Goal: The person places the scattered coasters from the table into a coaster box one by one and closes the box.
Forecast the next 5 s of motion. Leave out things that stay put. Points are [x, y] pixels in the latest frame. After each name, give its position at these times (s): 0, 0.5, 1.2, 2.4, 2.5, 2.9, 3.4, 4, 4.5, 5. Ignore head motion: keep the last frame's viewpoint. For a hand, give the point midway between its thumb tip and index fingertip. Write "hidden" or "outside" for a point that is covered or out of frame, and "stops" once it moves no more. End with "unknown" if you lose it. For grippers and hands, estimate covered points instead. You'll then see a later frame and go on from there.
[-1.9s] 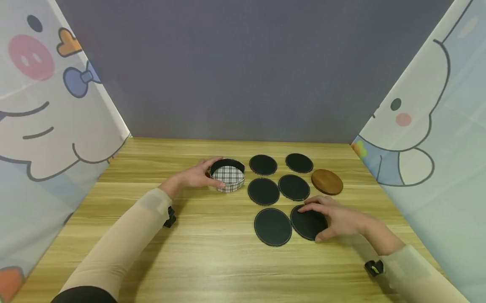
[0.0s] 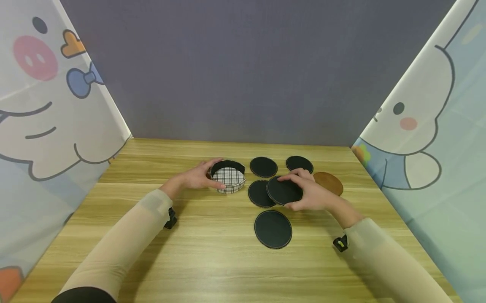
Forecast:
round black coaster: [285, 190] [267, 179] [249, 171] [228, 172] [228, 172] [228, 173] [227, 173] [228, 177] stops
right hand: [283, 196] [264, 183] [246, 174] [225, 174] [225, 174] [224, 175] [224, 175] [243, 175] [263, 202] [278, 226]

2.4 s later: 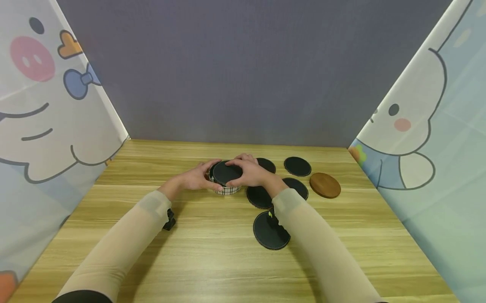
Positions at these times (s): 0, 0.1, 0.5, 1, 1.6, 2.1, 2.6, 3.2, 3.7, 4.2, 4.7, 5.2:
right hand: [224, 175] [223, 175] [222, 176] [223, 176] [241, 175] [262, 203] [277, 226] [271, 233] [264, 238] [263, 246] [262, 244] [262, 234]

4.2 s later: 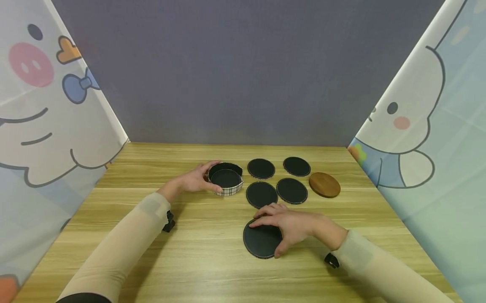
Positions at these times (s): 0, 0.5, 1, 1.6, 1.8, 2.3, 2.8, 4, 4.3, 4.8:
round black coaster: [263, 238] [263, 237] [262, 228] [266, 209] [266, 200] [260, 187] [248, 177] [225, 174] stops
right hand: [261, 247] [261, 245] [260, 235] [262, 213] [262, 205] [257, 189] [245, 178] [222, 175] stops

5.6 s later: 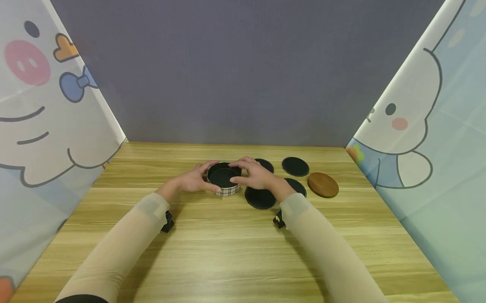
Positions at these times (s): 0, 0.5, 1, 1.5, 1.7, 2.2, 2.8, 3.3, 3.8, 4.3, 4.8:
round black coaster: [260, 197] [260, 197] [260, 197] [263, 200] [262, 204] [261, 207] [257, 207] [257, 207] [256, 208] [259, 203] [256, 193]
right hand: [228, 174] [252, 180] [263, 193] [264, 201] [263, 204] [263, 208] [263, 209] [252, 212] [252, 213] [254, 208] [251, 197]

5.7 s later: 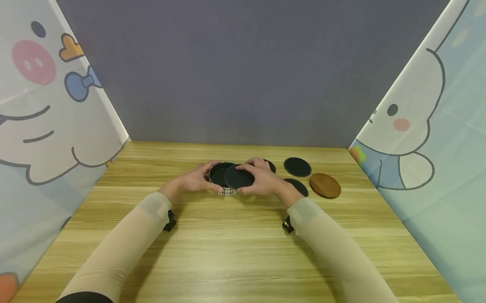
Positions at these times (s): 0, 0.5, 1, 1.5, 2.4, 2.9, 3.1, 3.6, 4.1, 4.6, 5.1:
round black coaster: [239, 176] [229, 174] stops
round black coaster: [297, 187] [297, 187] [297, 187] [297, 187] [297, 187] [297, 187] [297, 187] [298, 193] [298, 194] [296, 200] [295, 201]
right hand: [235, 180] [224, 177] [222, 176] [222, 176] [225, 177] [253, 181] [267, 184] [295, 187] [294, 193] [290, 199] [286, 199]

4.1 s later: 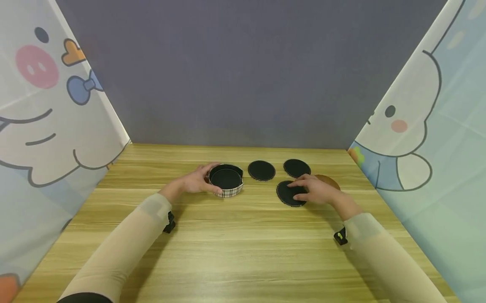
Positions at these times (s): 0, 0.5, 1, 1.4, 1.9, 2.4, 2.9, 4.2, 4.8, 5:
round black coaster: [292, 194] [288, 199] [287, 200] [286, 200] [284, 200] [277, 192] [262, 182] [224, 175] stops
right hand: [292, 195] [289, 200] [284, 200] [286, 206] [283, 205] [273, 197] [258, 187] [222, 179] stops

